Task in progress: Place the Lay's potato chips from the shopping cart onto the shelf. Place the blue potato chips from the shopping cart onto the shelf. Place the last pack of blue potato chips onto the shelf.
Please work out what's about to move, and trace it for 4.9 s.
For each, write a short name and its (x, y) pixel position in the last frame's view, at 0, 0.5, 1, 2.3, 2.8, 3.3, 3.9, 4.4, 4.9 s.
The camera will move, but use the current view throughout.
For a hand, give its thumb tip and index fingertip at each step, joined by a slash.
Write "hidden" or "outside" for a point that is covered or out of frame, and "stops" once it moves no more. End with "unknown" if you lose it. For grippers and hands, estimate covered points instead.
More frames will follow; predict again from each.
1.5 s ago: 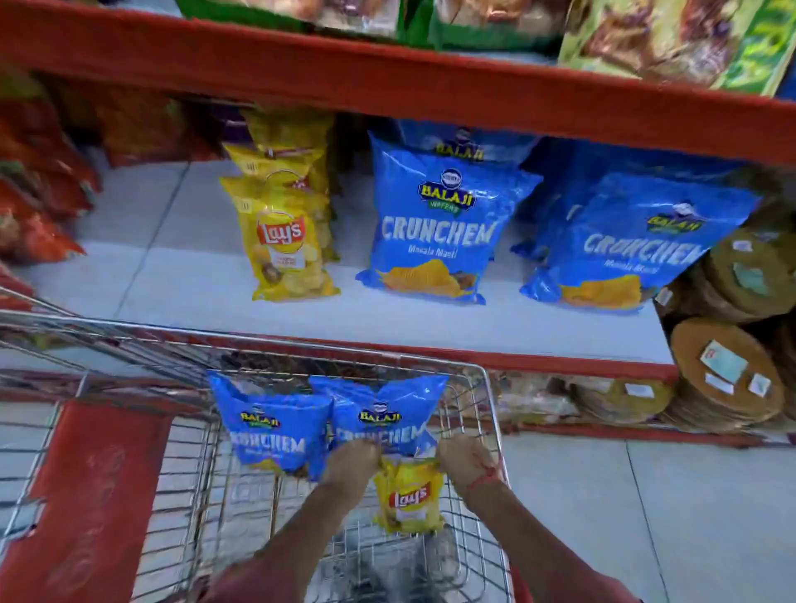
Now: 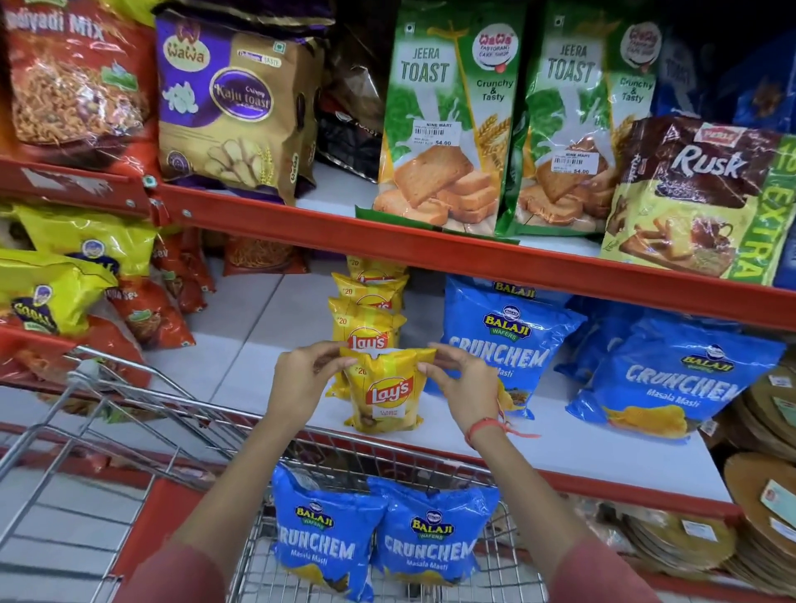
blue Balaji Crunchem chips packet: (321, 535) (323, 538) (316, 550) (562, 407) (555, 414) (549, 411) stops
blue Balaji Crunchem chips packet: (429, 532) (429, 532) (429, 532) (429, 532) (429, 532) (434, 534) (434, 550) (532, 504) (758, 466)
left hand: (353, 361)/(349, 348) (283, 496)/(291, 473) (261, 501)/(273, 495) (523, 353)/(516, 353) (491, 375)/(485, 360) (386, 509)/(396, 480) (381, 516)/(380, 513) (460, 448)/(482, 444) (727, 407)/(737, 406)
right hand: (421, 365)/(429, 347) (383, 503)/(382, 485) (371, 524)/(368, 515) (663, 356)/(669, 355) (628, 388)/(641, 369) (502, 509)/(484, 484) (521, 537)/(502, 512) (672, 461)/(672, 467) outside

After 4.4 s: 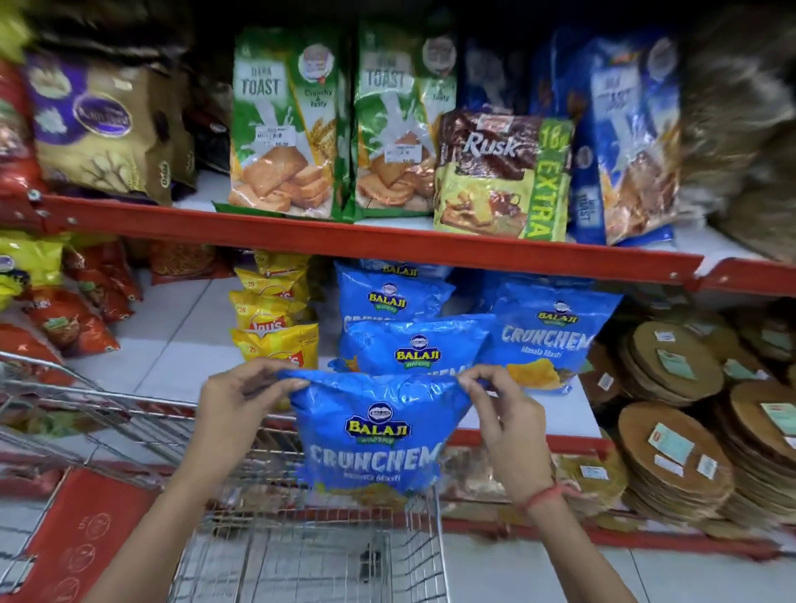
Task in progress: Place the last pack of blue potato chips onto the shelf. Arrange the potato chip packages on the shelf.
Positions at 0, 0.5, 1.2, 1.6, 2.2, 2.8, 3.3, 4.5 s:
yellow Lay's chips packet: (281, 352) (281, 352) (281, 352) (281, 352) (279, 365) (252, 364) stops
blue Balaji Crunchem chips packet: (414, 352) (414, 352) (414, 352) (415, 372) (428, 371) (428, 371) (410, 373) (390, 366)
blue Balaji Crunchem chips packet: (376, 435) (561, 385) (575, 383) (584, 385) stops
left hand: (300, 389)/(303, 379) (500, 333)/(498, 329) (532, 342)/(528, 332) (389, 332)/(385, 323) (241, 336)/(248, 332) (210, 324)/(221, 320) (342, 324)/(338, 311) (459, 333)/(454, 314)
right hand: (466, 381)/(463, 385) (666, 317)/(660, 320) (642, 326)/(641, 319) (461, 309)/(456, 304) (317, 318)/(315, 317) (284, 335)/(285, 323) (413, 327)/(417, 299) (521, 329)/(522, 305)

